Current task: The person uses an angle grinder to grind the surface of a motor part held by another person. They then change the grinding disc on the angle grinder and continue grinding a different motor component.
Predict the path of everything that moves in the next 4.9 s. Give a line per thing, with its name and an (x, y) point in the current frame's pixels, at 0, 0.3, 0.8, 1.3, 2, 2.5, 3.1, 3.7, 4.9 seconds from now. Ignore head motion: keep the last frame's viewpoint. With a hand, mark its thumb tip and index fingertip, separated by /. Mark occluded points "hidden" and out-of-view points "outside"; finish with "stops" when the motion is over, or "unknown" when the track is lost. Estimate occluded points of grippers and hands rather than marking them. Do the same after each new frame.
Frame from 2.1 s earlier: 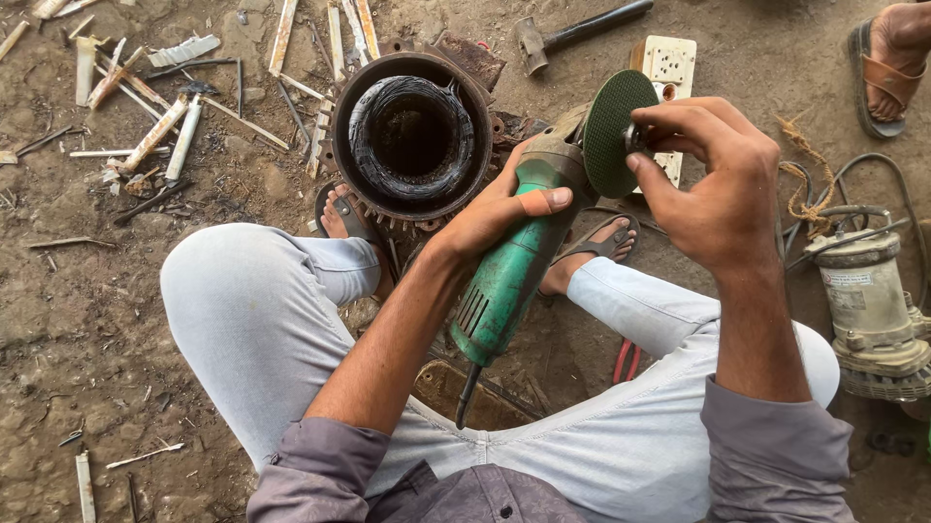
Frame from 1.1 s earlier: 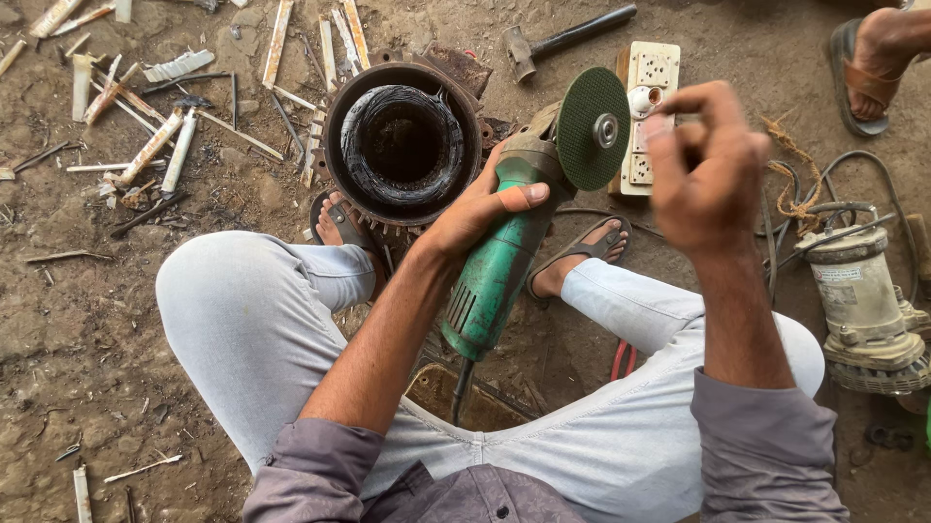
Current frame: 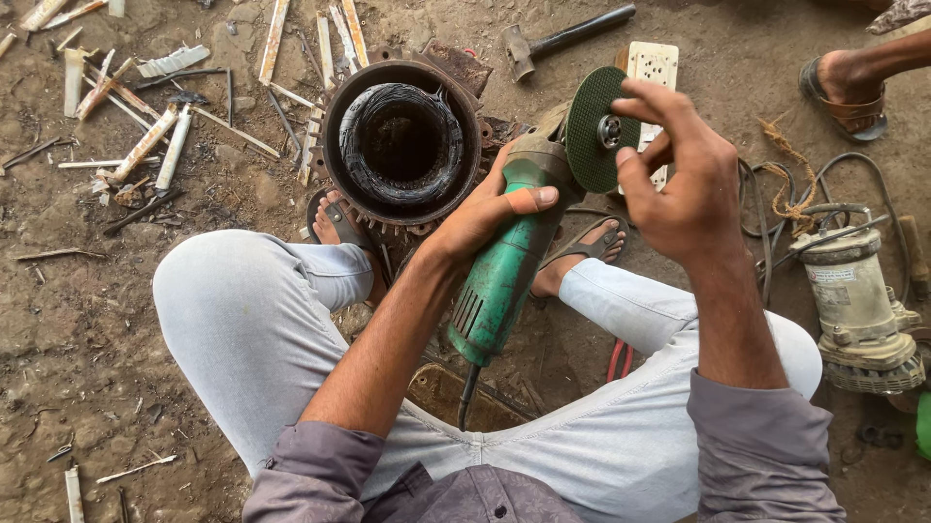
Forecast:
green angle grinder: (515, 244) (517, 243) (521, 212) (553, 210) (561, 207) (552, 199) (553, 219) (556, 212) (557, 199)
large green grinding disc: (602, 129) (603, 131) (600, 109) (656, 112) (663, 114) (651, 109) (654, 120) (659, 115) (660, 106)
grinder power cord: (467, 400) (472, 398) (492, 372) (498, 366) (493, 365) (492, 350) (504, 385) (510, 384) (516, 368)
left hand: (545, 199)/(529, 136) (550, 202)/(527, 131) (558, 192)/(520, 94) (585, 215)/(562, 105) (593, 217)/(568, 108) (580, 211)/(558, 99) (596, 211)/(563, 108) (596, 210)/(566, 107) (597, 199)/(554, 99)
right hand: (628, 147)/(633, 83) (614, 154)/(618, 101) (605, 123)/(631, 69) (638, 129)/(652, 72) (654, 122)/(655, 77) (645, 124)/(669, 44) (619, 135)/(651, 78) (624, 130)/(655, 77) (618, 125)/(669, 57)

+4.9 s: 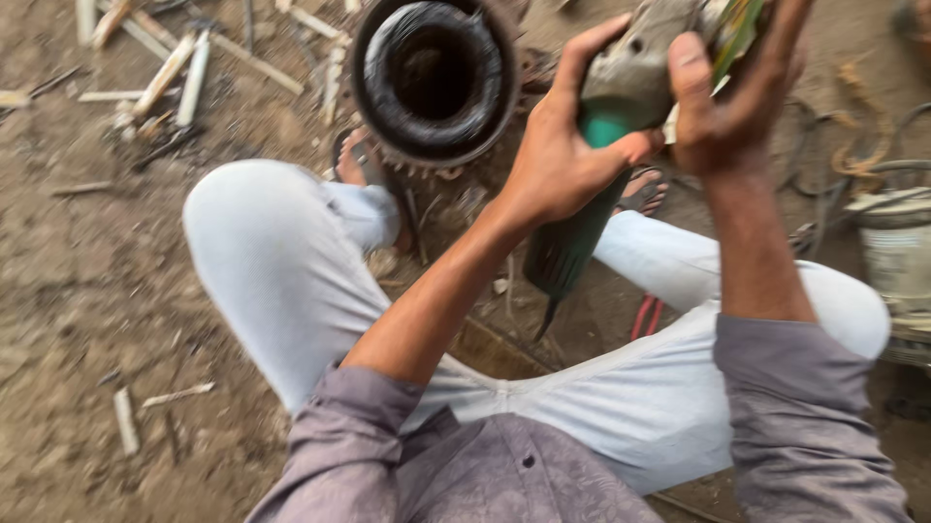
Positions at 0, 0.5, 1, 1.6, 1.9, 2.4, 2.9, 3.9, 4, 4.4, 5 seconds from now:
green angle grinder: (604, 145) (504, 89) (344, 53) (320, 137) (386, 137) (461, 125) (495, 98) (373, 130) (363, 156) (333, 148) (345, 112)
large green grinding disc: (736, 36) outside outside (309, 1) outside outside outside (403, 4) (362, 29) outside outside
grinder power cord: (544, 323) (621, 150) (621, 150) (600, 163) (583, 174) (600, 165) (662, 123) (553, 275) (539, 268) (504, 215) (602, 157)
left hand: (648, 146)/(613, 26) (545, 59)/outside outside (294, 88)/(340, 95) (391, 70)/(380, 88) (462, 56)/(457, 62) (489, 40)/(493, 40) (431, 124)/(390, 81) (407, 134)/(369, 83) (360, 76)/(345, 43) (340, 21)/(274, 10)
right hand: (683, 59)/outside (691, 36)/(707, 16) (806, 40)/(827, 30) (748, 184)/(766, 189) (719, 187)/(749, 191) (743, 188)/(747, 188) (862, 48)/(854, 53) (418, 315)/(430, 307) (415, 298)/(421, 288) (513, 160)/(528, 151) (827, 107)/(820, 96)

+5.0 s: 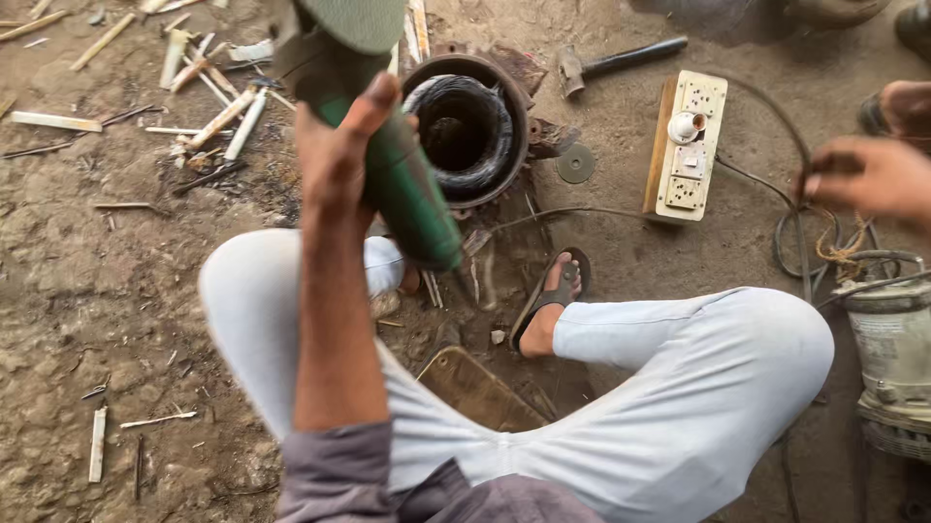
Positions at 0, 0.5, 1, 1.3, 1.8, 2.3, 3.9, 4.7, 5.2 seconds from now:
green angle grinder: (378, 138) (348, 207) (346, 213) (366, 201) (357, 214) (337, 222) (374, 206) (355, 225) (371, 217)
large green grinding disc: (354, 17) (357, 83) (357, 94) (368, 88) (357, 98) (345, 108) (360, 81) (352, 106) (359, 101)
grinder power cord: (596, 211) (559, 221) (555, 217) (557, 209) (557, 202) (586, 201) (576, 230) (599, 217) (596, 219)
left hand: (388, 61)/(333, 57) (357, 171)/(347, 161) (355, 182)/(343, 178) (382, 168)/(359, 162) (370, 178)/(354, 182) (344, 179)/(342, 188) (381, 174)/(361, 164) (367, 179)/(351, 191) (367, 168)/(366, 185)
right hand: (798, 188)/(791, 180) (629, 347)/(653, 328) (601, 305)/(612, 305) (573, 290)/(581, 298) (634, 287)/(630, 284) (906, 451)/(898, 463) (688, 221)/(696, 222) (684, 208)/(684, 209) (684, 212)/(686, 213)

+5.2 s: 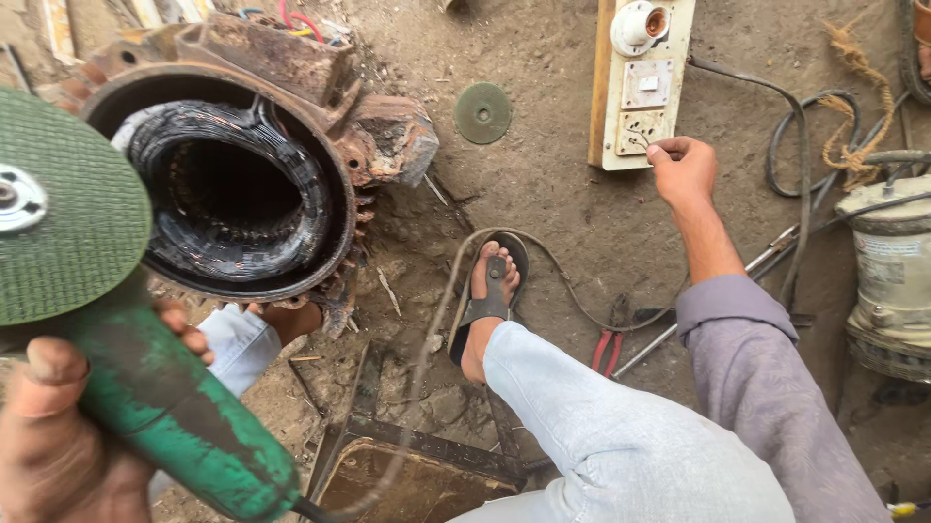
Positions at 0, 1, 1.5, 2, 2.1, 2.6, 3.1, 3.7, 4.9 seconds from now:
green angle grinder: (145, 378) (197, 342) (175, 339) (177, 346) (179, 340) (172, 332) (177, 328) (179, 328) (170, 323)
large green grinding disc: (36, 203) (124, 129) (118, 136) (134, 138) (147, 139) (155, 139) (181, 145) (203, 144) (201, 144)
grinder power cord: (509, 231) (500, 262) (512, 264) stops
left hand: (78, 344)/(144, 299) (174, 353)/(236, 283) (177, 359)/(217, 277) (214, 359)/(232, 315) (224, 362)/(235, 317) (242, 371)/(238, 316) (253, 374)/(244, 322) (266, 374)/(245, 318) (263, 376)/(240, 323)

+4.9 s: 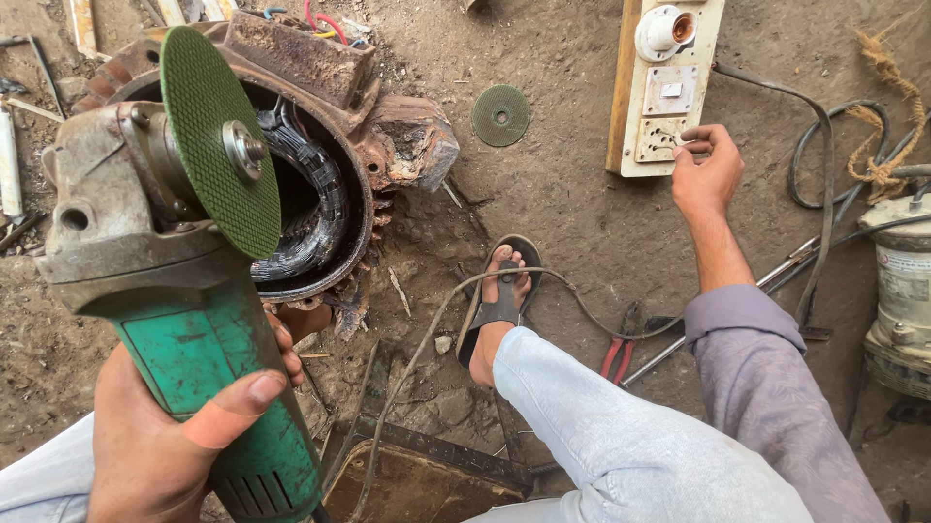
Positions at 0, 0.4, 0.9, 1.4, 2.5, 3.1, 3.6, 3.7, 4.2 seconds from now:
green angle grinder: (186, 323) (182, 327) (184, 327) (184, 328) (269, 115) (306, 128) (545, 221) (551, 213) (500, 202)
large green grinding disc: (221, 144) (220, 147) (219, 145) (220, 143) hidden outside (540, 50) (579, 24) (452, 71)
grinder power cord: (524, 269) (522, 268) (526, 270) (524, 270) (690, 322) stops
left hand: (276, 378)/(254, 323) (276, 379)/(258, 329) (277, 375)/(256, 323) (278, 376)/(253, 323) (362, 178)/(251, 122) (407, 217)/(281, 149) (531, 340)/(454, 218) (538, 350)/(482, 230) (500, 347)/(484, 270)
right hand: (679, 152)/(686, 139) (672, 142)/(673, 136) (668, 150)/(670, 140) (668, 151)/(669, 142) outside/(857, 433) (546, 326)/(527, 209) (541, 229)/(502, 174) (551, 271)/(510, 187) (486, 235)/(475, 188)

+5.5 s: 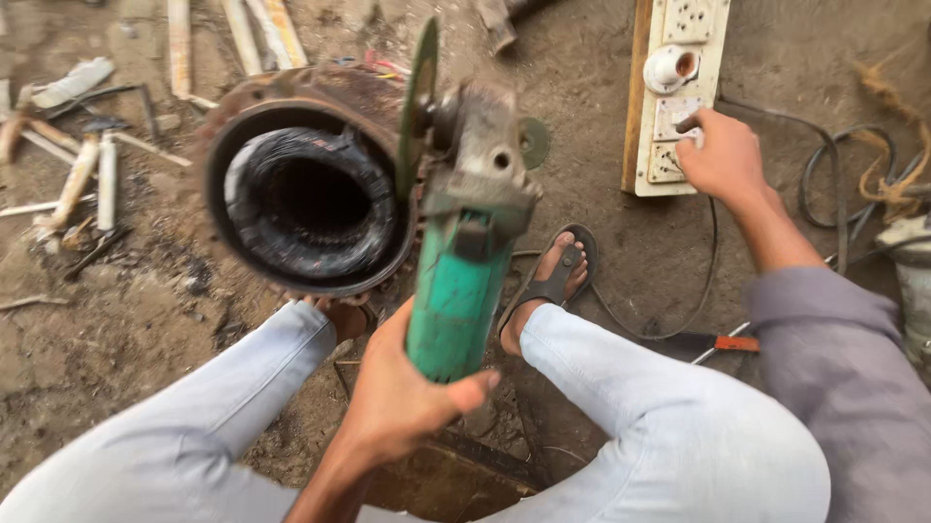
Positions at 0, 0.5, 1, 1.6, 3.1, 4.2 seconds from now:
green angle grinder: (465, 240) (504, 167) (529, 190) (492, 189) (399, 212) (396, 201)
large green grinding disc: (417, 109) (459, 59) (494, 85) (433, 111) (349, 185) (347, 174)
left hand: (497, 379)/(469, 305) (524, 305)/(486, 247) (542, 314)/(505, 261) (530, 309)/(529, 262) (490, 304)/(457, 261) (488, 292)/(458, 252)
right hand: (681, 144)/(685, 132) (527, 172)/(502, 167) (550, 166)/(518, 172) (457, 201)/(465, 194) (355, 249)/(406, 221) (354, 236)/(399, 210)

